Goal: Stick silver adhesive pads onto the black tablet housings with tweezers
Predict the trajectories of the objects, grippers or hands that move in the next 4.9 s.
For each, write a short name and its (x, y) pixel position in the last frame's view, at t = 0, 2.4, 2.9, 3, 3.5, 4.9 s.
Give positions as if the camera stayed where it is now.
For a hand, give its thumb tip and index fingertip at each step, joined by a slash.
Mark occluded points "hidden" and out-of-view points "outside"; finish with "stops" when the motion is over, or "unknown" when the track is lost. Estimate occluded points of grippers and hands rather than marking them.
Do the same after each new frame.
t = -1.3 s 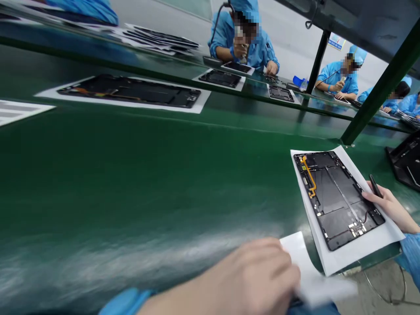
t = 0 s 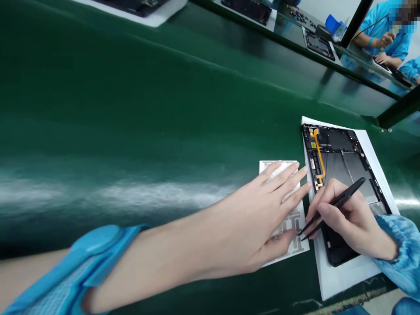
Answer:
black tweezers: (335, 205) hidden (398, 274) (396, 276) (392, 276) (384, 253)
small silver adhesive pad: (296, 242) hidden (333, 240) (331, 239) stops
left hand: (297, 227)/(306, 191) (294, 223)/(307, 185) (329, 260)/(321, 266) (329, 257)/(320, 265) (332, 256)/(325, 264) (327, 254)/(328, 261)

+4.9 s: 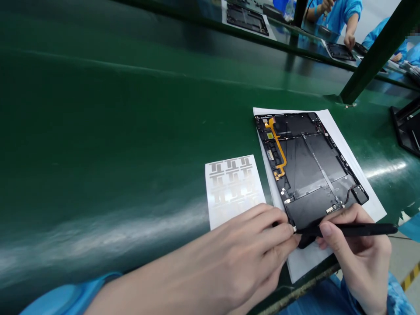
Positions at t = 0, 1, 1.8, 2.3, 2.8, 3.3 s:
black tweezers: (350, 230) (351, 227) (358, 241) (354, 221) (347, 220) (355, 216)
left hand: (288, 250)/(298, 253) (267, 230)/(296, 234) (281, 233)/(295, 234) (280, 242)/(291, 247) (280, 244)/(290, 244) (282, 240)/(293, 241)
right hand: (317, 223)/(324, 231) (322, 215)/(330, 236) (318, 231)/(323, 246) (330, 229)/(331, 227) (315, 227)/(321, 229) (336, 216)/(336, 220)

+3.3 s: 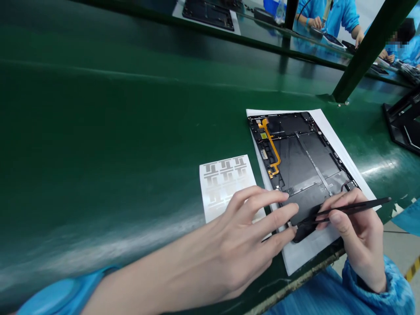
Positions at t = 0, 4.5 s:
black tablet housing on white paper: (302, 168) (138, 29)
black tweezers: (348, 209) (356, 193)
left hand: (278, 237)/(289, 237) (146, 59)/(131, 42)
right hand: (330, 211)/(330, 215) (346, 185)/(326, 201)

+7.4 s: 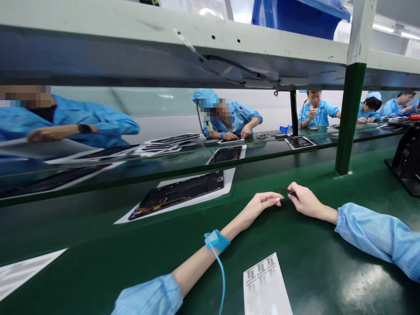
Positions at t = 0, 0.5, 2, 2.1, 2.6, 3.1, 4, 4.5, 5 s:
black tweezers: (292, 193) (288, 199) (287, 206) (287, 206) (289, 205) (291, 202) stops
left hand: (280, 198)/(281, 199) (280, 198)/(282, 198) (285, 211)/(281, 210) (286, 211)/(281, 210) (284, 208)/(280, 209) (284, 207)/(282, 207) (286, 207)/(285, 207) stops
right hand: (282, 198)/(284, 194) (281, 202)/(284, 201) (278, 211)/(283, 210) (278, 211)/(283, 210) (278, 210)/(283, 209) (279, 208)/(284, 208) (279, 207)/(285, 209) stops

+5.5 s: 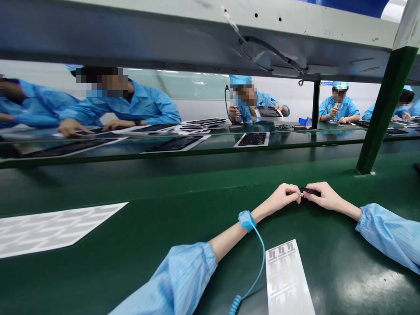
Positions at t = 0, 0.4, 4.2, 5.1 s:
black tweezers: (312, 192) (312, 192) (305, 183) (304, 183)
left hand: (305, 195)/(304, 197) (306, 197)/(304, 198) (307, 184)/(297, 184) (305, 182)/(294, 182)
right hand: (299, 196)/(307, 199) (299, 196)/(306, 200) (302, 187)/(302, 188) (301, 187)/(301, 188)

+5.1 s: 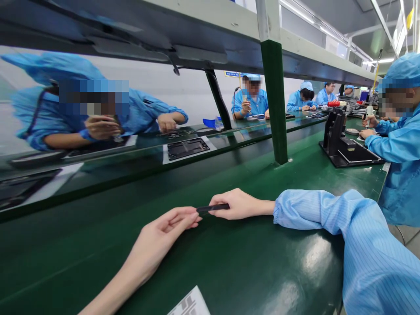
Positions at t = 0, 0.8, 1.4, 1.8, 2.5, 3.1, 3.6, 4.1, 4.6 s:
black tweezers: (213, 207) (230, 202) (231, 202) (229, 203) (230, 204) (232, 206) (235, 206) (236, 208) (234, 205)
left hand: (200, 211)/(195, 213) (210, 213)/(213, 212) (209, 213)/(213, 212) (209, 213)/(213, 211) (213, 212)/(217, 211) (224, 215)/(226, 213) stops
right hand: (208, 215)/(209, 215) (214, 209)/(222, 208) (215, 210)/(223, 209) (214, 211)/(222, 210) (212, 215)/(226, 213) (216, 217)/(233, 213) (218, 218)/(231, 216) (219, 223)/(229, 219) (223, 215)/(231, 216)

